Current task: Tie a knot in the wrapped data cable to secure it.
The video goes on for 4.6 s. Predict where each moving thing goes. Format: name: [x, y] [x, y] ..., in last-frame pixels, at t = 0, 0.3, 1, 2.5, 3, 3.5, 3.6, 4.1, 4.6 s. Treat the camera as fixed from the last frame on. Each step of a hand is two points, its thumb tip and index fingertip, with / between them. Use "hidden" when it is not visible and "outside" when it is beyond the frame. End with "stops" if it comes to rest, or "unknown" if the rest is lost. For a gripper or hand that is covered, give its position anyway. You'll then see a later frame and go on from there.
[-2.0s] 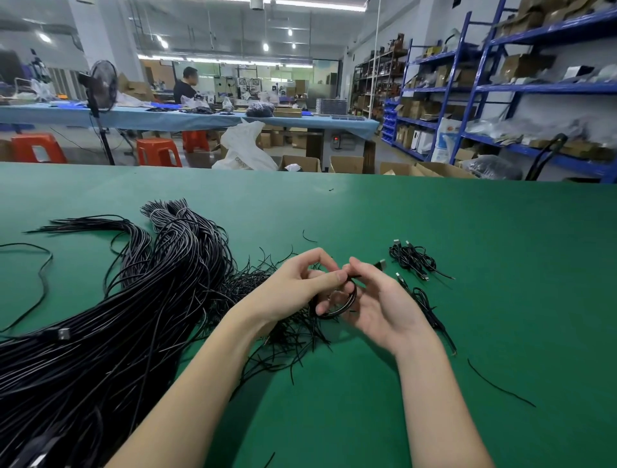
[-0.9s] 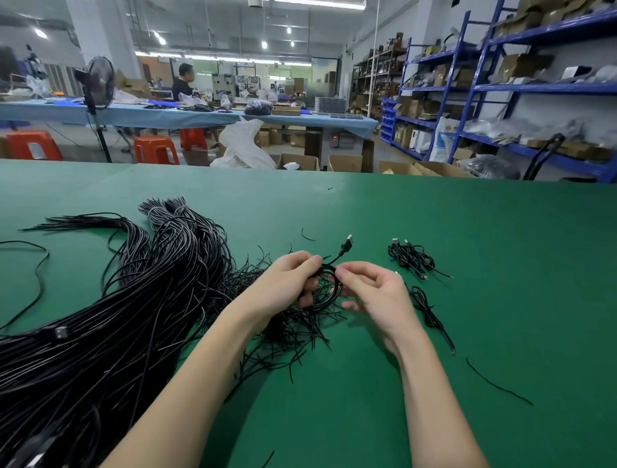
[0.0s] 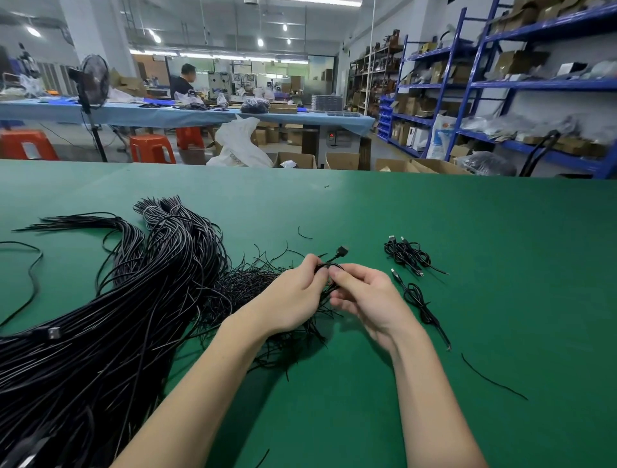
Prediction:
coiled black USB cable: [328, 275] [335, 272] [341, 273] [343, 266] [351, 263] [357, 266] [355, 268] [338, 276] [296, 247]
left hand: [327, 266]/[325, 277] [352, 285]/[334, 288] [351, 277]/[340, 280] [351, 270]/[336, 292] [352, 269]/[352, 276] [349, 272]/[346, 295] [348, 272]/[348, 295] [338, 276]/[339, 293] [295, 255]/[301, 265]
right hand: [328, 272]/[325, 273] [341, 267]/[340, 269] [350, 255]/[338, 268] [353, 260]/[354, 258] [335, 255]/[336, 274] [335, 255]/[339, 274] [336, 252]/[347, 273] [328, 245]/[330, 270] [310, 299]/[314, 299]

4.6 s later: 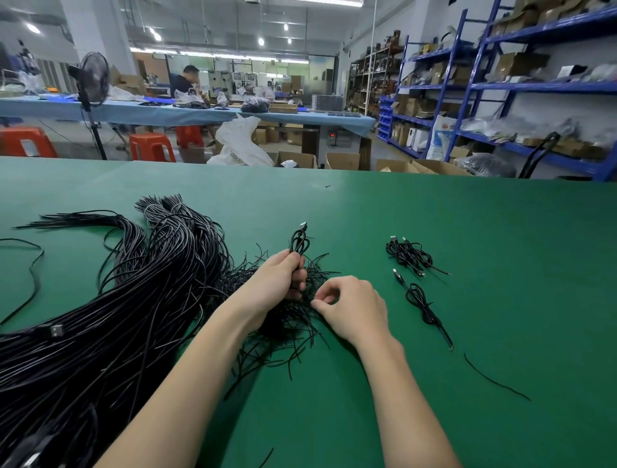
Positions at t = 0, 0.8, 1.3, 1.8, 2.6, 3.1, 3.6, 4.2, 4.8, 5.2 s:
coiled black USB cable: [299, 247] [293, 246] [295, 246] [290, 246] [287, 245] [294, 243] [319, 247] [324, 247] [316, 247] [316, 249]
black twist tie: hidden hidden hidden hidden [320, 313] [341, 264] [327, 256] [320, 256] [305, 250] [300, 249]
left hand: [298, 255]/[304, 265] [291, 252]/[297, 263] [292, 254]/[300, 264] [288, 254]/[294, 264] [284, 253]/[292, 262] [292, 251]/[297, 262] [317, 254]/[318, 274] [324, 255]/[315, 277] [306, 244]/[309, 271] [307, 245]/[310, 263]
right hand: [312, 299]/[316, 298] [333, 293]/[331, 294] [343, 281]/[335, 274] [334, 281]/[324, 285] [319, 314]/[322, 309] [337, 269]/[337, 268] [330, 254]/[330, 250] [327, 264]/[326, 258] [319, 261]/[326, 255] [319, 267]/[325, 260]

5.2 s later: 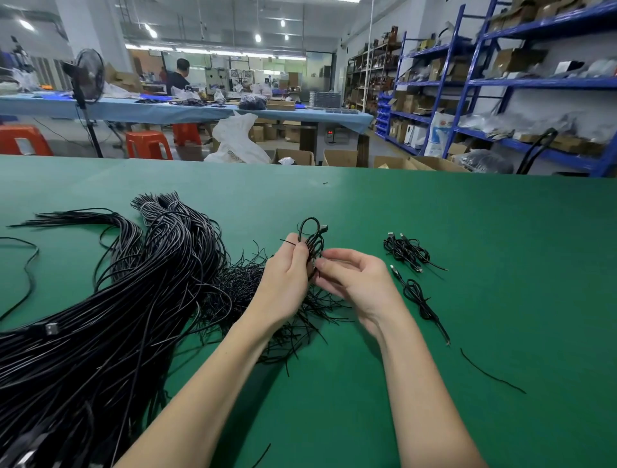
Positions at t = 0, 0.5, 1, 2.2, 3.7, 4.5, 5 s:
coiled black USB cable: [312, 245] [311, 248] [310, 256] [337, 262] [338, 272] [341, 276] [334, 259]
black twist tie: [297, 246] [298, 244] [300, 262] hidden hidden hidden hidden
left hand: [304, 241]/[307, 259] [300, 239]/[307, 253] [296, 245]/[298, 259] [331, 256]/[324, 261] [334, 270]/[323, 271] [342, 270]/[331, 271] [328, 248]/[319, 260]
right hand: [315, 264]/[322, 257] [319, 264]/[323, 246] [312, 274]/[321, 262] [333, 267]/[338, 267] [328, 271]/[324, 265] [331, 272]/[323, 271] [330, 260]/[329, 250]

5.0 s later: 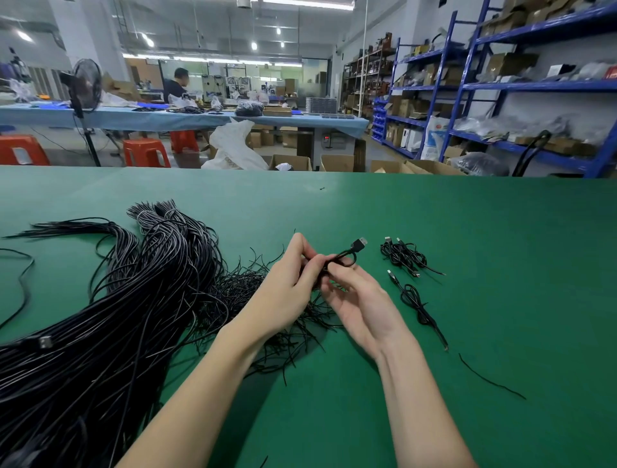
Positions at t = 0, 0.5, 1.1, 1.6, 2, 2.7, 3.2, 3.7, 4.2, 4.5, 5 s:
coiled black USB cable: [330, 265] [327, 261] [319, 271] [321, 275] [327, 287] [327, 276] [328, 278] [320, 282] [330, 280] [332, 278] [341, 285]
black twist tie: hidden hidden hidden hidden [318, 288] [320, 279] [321, 282] [313, 287] [322, 280] [325, 278] [337, 279]
left hand: [323, 255]/[314, 267] [317, 249]/[311, 263] [321, 262]/[309, 273] [325, 268]/[310, 279] [319, 287]/[320, 292] [318, 278]/[317, 280] [317, 276]/[320, 280] [311, 285]/[310, 293] [316, 273]/[318, 279] [321, 282]/[327, 276] [335, 278]/[333, 276]
right hand: [326, 267]/[325, 257] [317, 267]/[316, 259] [317, 274]/[313, 265] [321, 276]/[311, 273] [323, 292]/[315, 289] [320, 281]/[322, 275] [318, 288]/[317, 286] [312, 293]/[309, 280] [322, 287]/[317, 285] [326, 285]/[326, 285] [335, 286]/[335, 290]

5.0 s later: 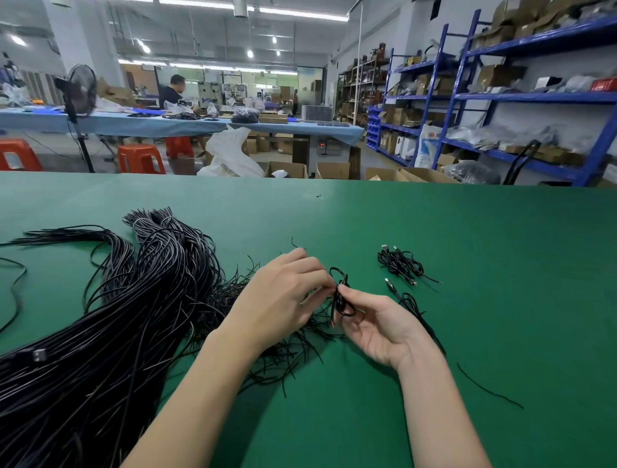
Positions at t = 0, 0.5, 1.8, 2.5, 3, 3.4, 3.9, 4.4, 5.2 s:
coiled black USB cable: [340, 294] [340, 288] [325, 289] [334, 275] [329, 275] [329, 283] [309, 274] [313, 279] [316, 277]
black twist tie: [336, 289] [334, 291] [320, 292] [327, 276] [321, 280] [329, 283] [313, 280] [316, 282] [320, 278]
left hand: [335, 287]/[333, 286] [331, 286]/[331, 291] [318, 289]/[314, 298] [322, 280]/[326, 272] [318, 280]/[317, 287] [323, 285]/[338, 288] [316, 285]/[311, 277] [313, 274]/[316, 279] [318, 283]/[321, 275]
right hand: [334, 295]/[335, 299] [332, 292]/[331, 293] [319, 297]/[316, 288] [327, 275]/[322, 278] [324, 284]/[318, 275] [325, 288]/[323, 284] [318, 291]/[317, 282] [321, 286]/[317, 283] [321, 283]/[320, 283]

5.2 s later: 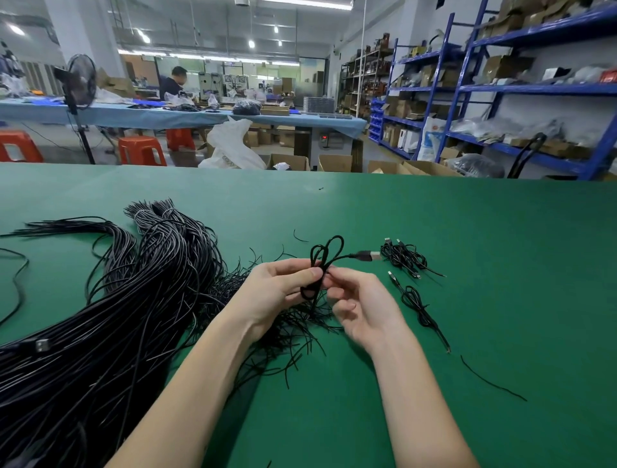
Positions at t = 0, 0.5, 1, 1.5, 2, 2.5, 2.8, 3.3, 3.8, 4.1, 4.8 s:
coiled black USB cable: [320, 269] [308, 264] [319, 272] [312, 274] [312, 272] [304, 277] [306, 265] [322, 269] [305, 267] [311, 257] [301, 275]
black twist tie: [324, 270] [312, 265] [320, 275] [317, 283] [311, 284] [305, 291] [311, 275] [326, 276] [308, 267] [313, 272] [299, 286]
left hand: [322, 274]/[325, 267] [312, 267]/[311, 264] [317, 276]/[318, 267] [313, 275]/[305, 295] [309, 273]/[304, 295] [301, 279]/[284, 298] [309, 267]/[299, 287] [325, 270]/[328, 275] [311, 267]/[318, 277] [312, 260]/[318, 259] [301, 282]/[303, 297]
right hand: [324, 275]/[324, 275] [317, 271]/[314, 270] [319, 281]/[317, 281] [314, 288]/[314, 291] [307, 288]/[314, 291] [307, 297]/[309, 292] [316, 272]/[316, 283] [324, 281]/[323, 287] [309, 269]/[310, 276] [319, 265]/[310, 280] [298, 290]/[302, 292]

